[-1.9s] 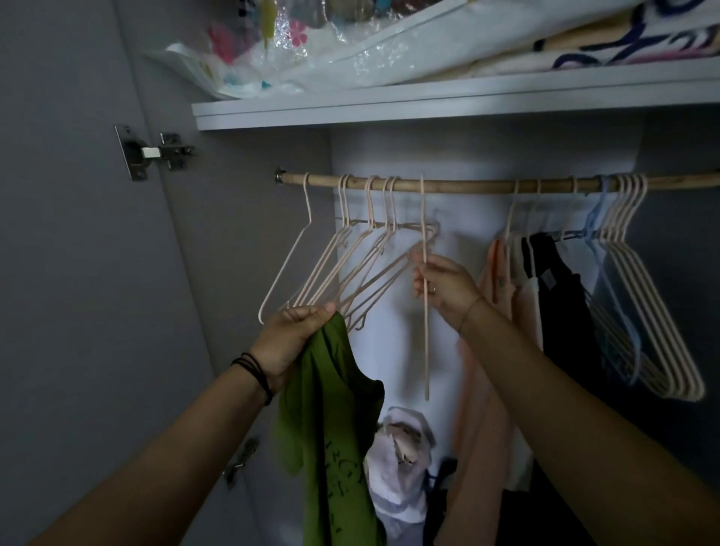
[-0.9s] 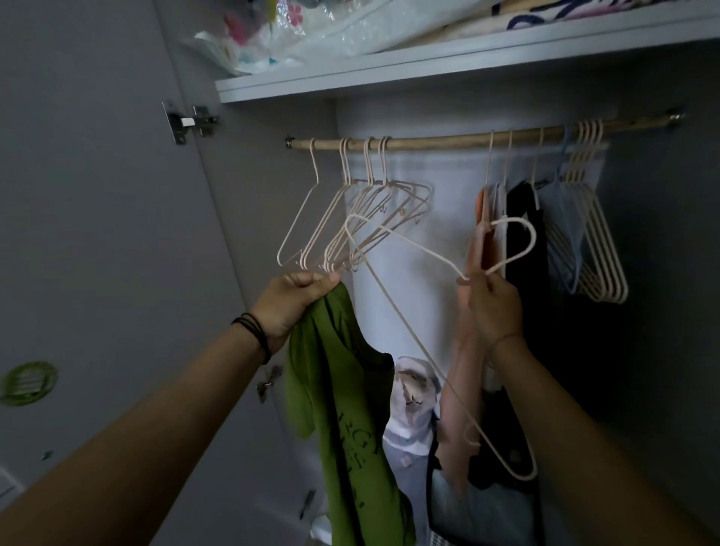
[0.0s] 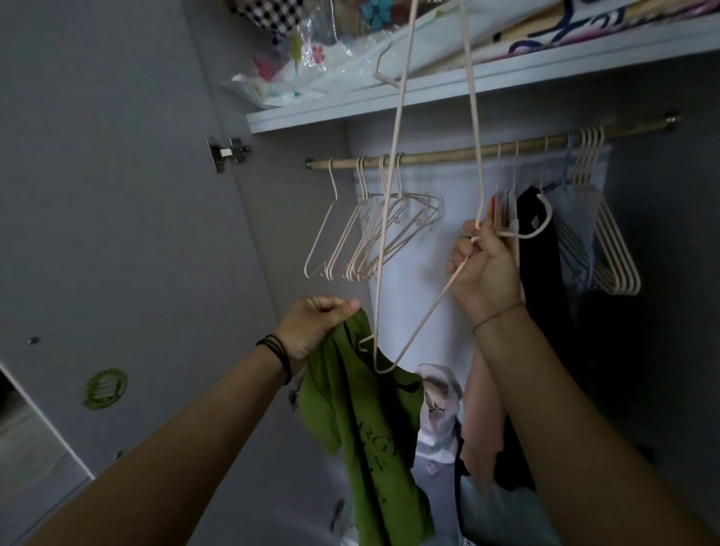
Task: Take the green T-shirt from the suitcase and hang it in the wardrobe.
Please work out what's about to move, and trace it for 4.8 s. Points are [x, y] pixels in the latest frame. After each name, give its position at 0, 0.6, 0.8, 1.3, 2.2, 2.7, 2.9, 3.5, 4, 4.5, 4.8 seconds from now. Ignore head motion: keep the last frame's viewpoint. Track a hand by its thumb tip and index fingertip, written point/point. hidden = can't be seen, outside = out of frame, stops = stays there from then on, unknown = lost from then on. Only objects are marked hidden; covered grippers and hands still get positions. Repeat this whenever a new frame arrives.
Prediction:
green T-shirt: [371, 428] [346, 414] [333, 425] [335, 416] [367, 396] [417, 408] [411, 410] [401, 404] [421, 385] [463, 374] [526, 374]
pale pink plastic hanger: [433, 203] [392, 276] [399, 248] [400, 247] [420, 339] [402, 311] [406, 307] [375, 298] [401, 286] [433, 280] [466, 267]
left hand: [358, 303]/[361, 314] [335, 291]/[340, 307] [333, 303]/[333, 313] [335, 296]/[337, 303] [271, 275]/[277, 283] [351, 296]/[353, 317] [334, 310]/[340, 310] [302, 305]/[309, 302] [333, 290]/[335, 281] [392, 270]/[385, 265] [501, 288]/[512, 290]
right hand: [481, 220]/[468, 222] [431, 279]/[426, 286] [439, 259]/[432, 268] [437, 259]/[432, 265] [427, 321]/[433, 338] [381, 279]/[391, 297] [386, 276]/[394, 292] [451, 290]/[465, 306] [466, 273]/[470, 292] [532, 303]/[518, 322] [546, 301]/[542, 321]

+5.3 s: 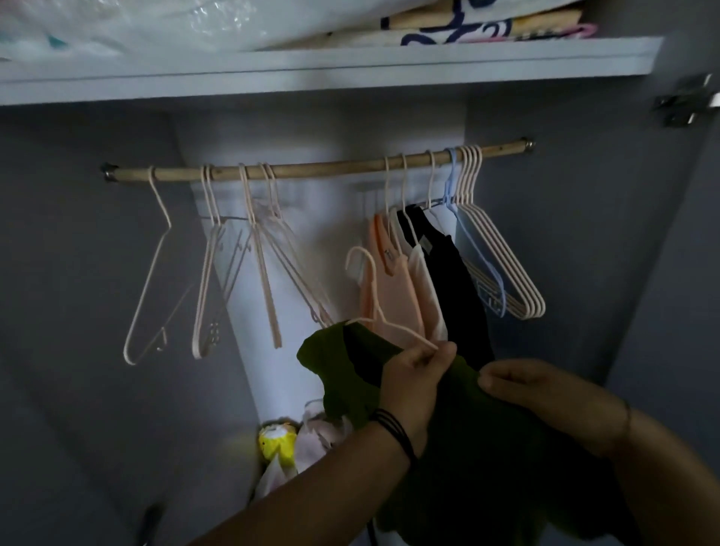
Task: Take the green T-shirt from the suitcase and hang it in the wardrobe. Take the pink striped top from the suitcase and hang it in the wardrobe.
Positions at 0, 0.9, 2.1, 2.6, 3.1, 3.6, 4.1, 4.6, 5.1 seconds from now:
green T-shirt: [461, 445] [458, 446] [387, 343] [375, 349] [375, 349] hidden hidden hidden hidden
pale pink plastic hanger: [382, 329] [397, 309] [365, 222] [369, 226] [369, 226] hidden hidden hidden hidden
left hand: [452, 344]/[455, 363] [449, 319]/[456, 327] [388, 241]/[386, 242] [347, 334]/[343, 326] outside unknown
right hand: [464, 379]/[468, 401] [480, 373]/[462, 383] [395, 263]/[385, 268] [384, 339]/[397, 309] outside unknown

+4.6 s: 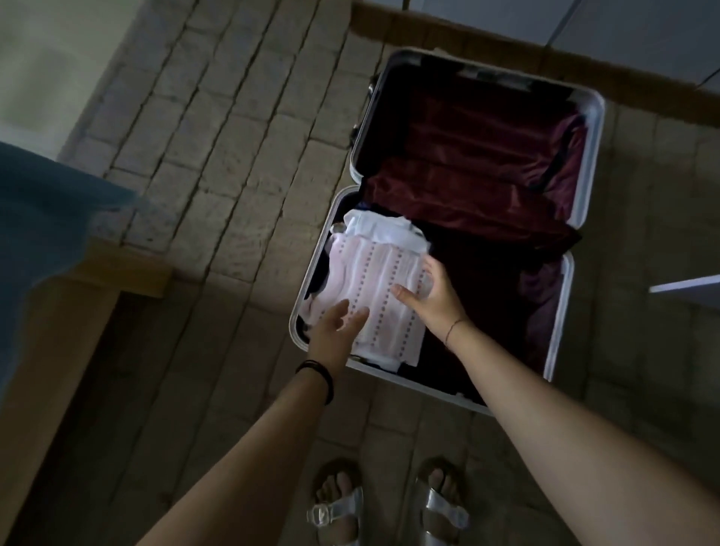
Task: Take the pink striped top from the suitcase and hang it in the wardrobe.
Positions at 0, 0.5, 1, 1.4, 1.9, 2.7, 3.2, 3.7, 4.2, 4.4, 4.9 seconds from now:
pink striped top: [374, 298] [369, 300] [381, 298] [391, 276] [467, 253] hidden hidden hidden hidden hidden hidden
left hand: [367, 308]/[349, 300] [359, 300]/[348, 313] [351, 290]/[341, 297] [358, 256]/[362, 272] [401, 201]/[407, 221] unknown
right hand: [390, 288]/[417, 258] [374, 267]/[396, 251] [391, 273]/[397, 266] [416, 249]/[416, 238] [544, 244]/[522, 220] unknown

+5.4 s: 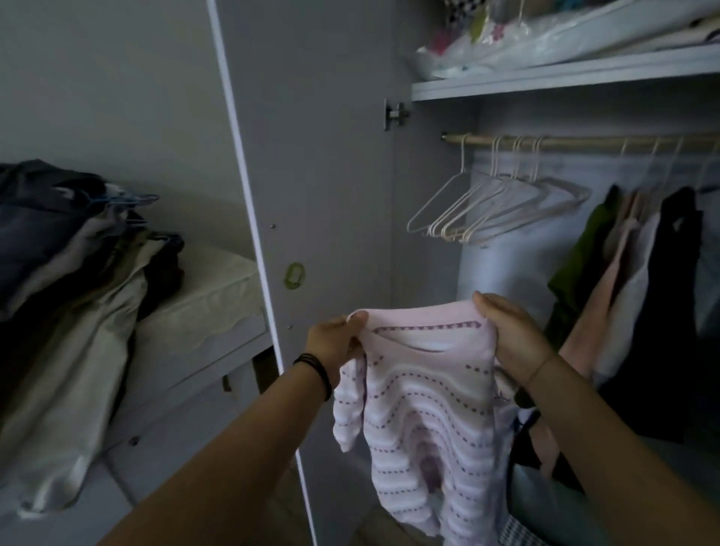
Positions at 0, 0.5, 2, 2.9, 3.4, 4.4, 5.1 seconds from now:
pink striped top: [428, 417] [483, 336] [469, 305] [465, 381] [471, 430] [523, 424] [516, 382]
pale pink plastic hanger: hidden [534, 200] [543, 216] [567, 324] [564, 380] [616, 235] [542, 308]
left hand: [366, 317]/[369, 329] [453, 252]/[465, 264] [471, 241]/[477, 245] [472, 282]/[478, 289] [503, 313]/[489, 324] [512, 323]/[516, 336] [480, 260]/[501, 269]
right hand: [469, 296]/[467, 310] [506, 263]/[508, 271] [532, 214]/[541, 198] [564, 281]/[576, 299] [593, 328]/[570, 348] [652, 253]/[645, 259] [577, 308]/[566, 319]

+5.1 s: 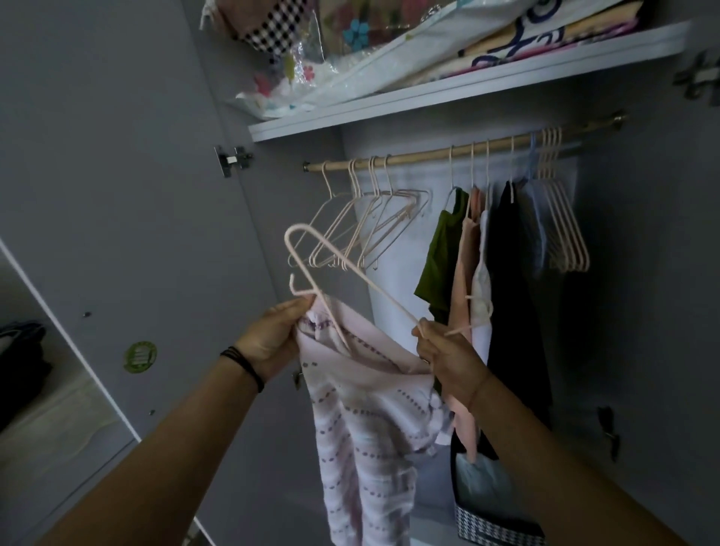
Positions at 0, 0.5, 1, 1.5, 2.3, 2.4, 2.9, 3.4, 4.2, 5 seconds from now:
pink striped top: [366, 417] [370, 429] [384, 446] [387, 468] [349, 446] [349, 446] [337, 425] [339, 417] [342, 406] [337, 429]
pale pink plastic hanger: [382, 332] [391, 363] [407, 373] [384, 366] [336, 338] [336, 339] [300, 314] [307, 315] [300, 291] [293, 304]
left hand: [315, 301]/[333, 306] [264, 322]/[273, 328] [296, 331]/[299, 351] [324, 345]/[322, 375] [274, 341]/[277, 358] [276, 342]/[280, 358] [244, 319]/[240, 345] [250, 315]/[249, 340] [244, 298]/[254, 315] [240, 304]/[236, 331]
right hand: [421, 320]/[411, 335] [416, 348]/[408, 358] [400, 348]/[401, 364] [368, 337]/[371, 348] [448, 350]/[443, 342] [438, 349]/[434, 339] [467, 379]/[467, 362] [487, 329]/[477, 307] [461, 341]/[455, 344] [470, 371]/[456, 355]

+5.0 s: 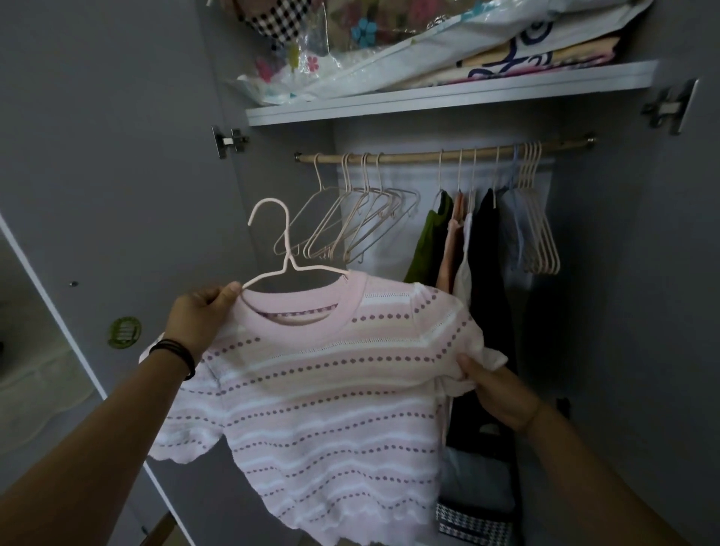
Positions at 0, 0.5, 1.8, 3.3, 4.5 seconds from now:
pink striped top: [332, 405] [339, 382] [418, 344] [426, 262] [396, 280]
pale pink plastic hanger: [291, 286] [327, 289] [391, 257] [415, 172] [408, 190]
left hand: [239, 283]/[234, 309] [272, 282]/[278, 298] [403, 269]/[409, 281] [431, 184]/[435, 188] [371, 251]/[376, 253]
right hand: [459, 353]/[442, 342] [466, 320]/[493, 308] [408, 283]/[394, 288] [419, 203]/[417, 215] [383, 235]/[387, 229]

